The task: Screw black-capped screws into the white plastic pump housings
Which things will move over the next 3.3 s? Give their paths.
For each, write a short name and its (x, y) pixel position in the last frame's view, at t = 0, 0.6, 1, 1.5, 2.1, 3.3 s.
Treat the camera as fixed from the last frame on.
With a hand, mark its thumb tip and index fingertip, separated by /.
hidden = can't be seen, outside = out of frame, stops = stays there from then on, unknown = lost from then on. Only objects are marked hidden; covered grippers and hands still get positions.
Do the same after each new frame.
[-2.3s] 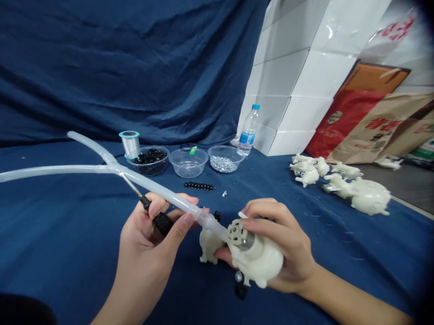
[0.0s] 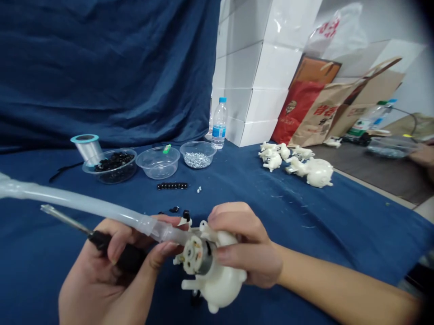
white pump housing with Y-shaped tube: (216, 269) (152, 258) (153, 250) (151, 250) (150, 246) (143, 253)
black-handled screwdriver: (100, 240) (91, 217) (87, 220) (80, 228) (69, 238) (103, 213)
left hand: (175, 231)/(130, 253) (148, 210)/(123, 221) (145, 209)/(129, 216) (137, 211)/(114, 237) (134, 214)/(105, 241) (151, 213)/(116, 223)
right hand: (218, 259)/(212, 261) (197, 236)/(185, 225) (188, 236)/(183, 225) (191, 237)/(192, 231) (198, 238)/(188, 214) (201, 232)/(185, 221)

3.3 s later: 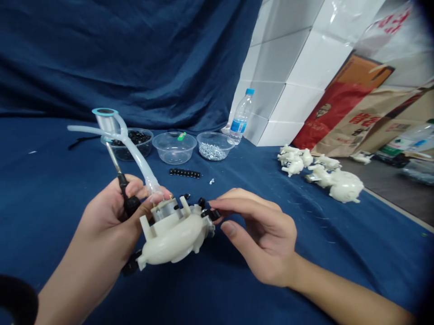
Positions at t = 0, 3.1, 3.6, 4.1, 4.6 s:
white pump housing with Y-shaped tube: (174, 235) (275, 163) stops
black-handled screwdriver: (124, 185) (136, 196) (133, 188) (230, 166) (235, 207)
left hand: (173, 194)/(135, 198) (161, 188)/(159, 201) (144, 172)/(156, 190) (206, 199)/(210, 195) (199, 196)/(203, 206)
right hand: (223, 225)/(210, 209) (269, 159)/(270, 150) (175, 228)/(169, 188) (234, 184)/(223, 171) (239, 210)/(231, 203)

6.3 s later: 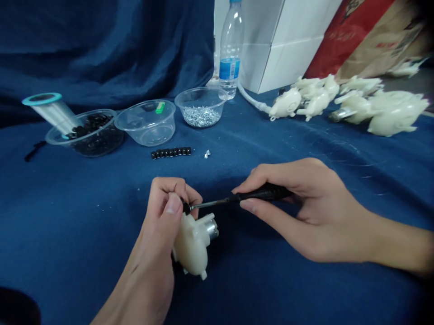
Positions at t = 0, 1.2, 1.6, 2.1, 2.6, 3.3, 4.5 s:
white pump housing with metal motor: (194, 243) (190, 258) (189, 269) (186, 270) (191, 280) (190, 279) (190, 277)
black-handled screwdriver: (243, 197) (233, 209) (234, 218) (229, 224) (236, 233) (233, 238) (232, 229)
left hand: (179, 191)/(182, 203) (186, 181)/(186, 205) (191, 192)/(182, 215) (185, 195)/(180, 217) (195, 201)/(187, 225) (202, 205)/(186, 227) (184, 204)/(180, 221)
right hand: (245, 201)/(239, 201) (244, 211)/(228, 209) (241, 220)/(235, 235) (247, 224)/(231, 225) (241, 230)/(246, 259) (235, 232)/(243, 268) (252, 226)/(236, 231)

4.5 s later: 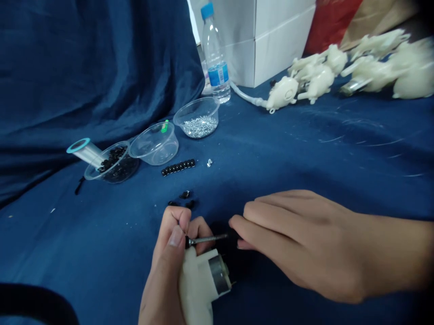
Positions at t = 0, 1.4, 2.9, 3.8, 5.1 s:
white pump housing with metal motor: (201, 283) hidden (198, 283) (201, 280) (214, 284)
black-handled screwdriver: (232, 236) (237, 228) (235, 260) (236, 254) (246, 261)
right hand: (248, 231)/(239, 236) (241, 228)/(224, 231) (265, 269)/(228, 260) (256, 262)/(231, 258) (245, 255)/(262, 294)

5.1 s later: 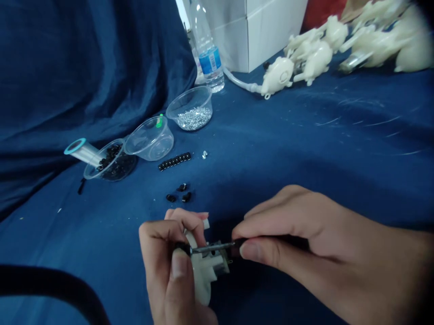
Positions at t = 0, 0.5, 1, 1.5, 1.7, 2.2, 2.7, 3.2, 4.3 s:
white pump housing with metal motor: (205, 267) (208, 264) (162, 245) (160, 237) (176, 232) (203, 209) (216, 203) (218, 207) (224, 208)
black-handled screwdriver: (237, 245) (240, 245) (261, 162) (208, 192) (215, 185) (231, 166) (234, 151) (233, 153) (235, 155)
left hand: (184, 232)/(191, 244) (181, 231)/(192, 242) (132, 209)/(141, 209) (114, 208)/(127, 197) (128, 205)/(149, 195) (154, 218)/(163, 200) (172, 223)/(176, 216) (179, 227)/(186, 218) (185, 235)/(195, 230)
right hand: (236, 239)/(253, 274) (243, 246)/(252, 273) (238, 155)/(258, 175) (154, 238)/(200, 201) (163, 228)/(210, 191) (198, 190)/(231, 159) (201, 182)/(236, 153) (196, 184)/(244, 156) (198, 180)/(243, 155)

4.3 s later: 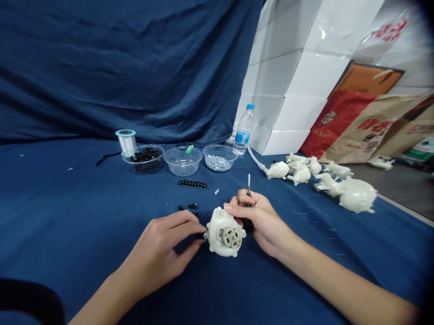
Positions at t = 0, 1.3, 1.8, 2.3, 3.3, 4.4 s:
white pump housing with metal motor: (225, 233) (340, 177) outside (417, 205) stops
black-handled screwdriver: (249, 203) (401, 171) hidden hidden (226, 189) (245, 179)
left hand: (200, 236)/(209, 235) (195, 221)/(199, 215) unknown
right hand: (224, 206)/(251, 205) (365, 160)/(360, 162) outside outside (218, 194)/(215, 182) (229, 182)/(231, 178)

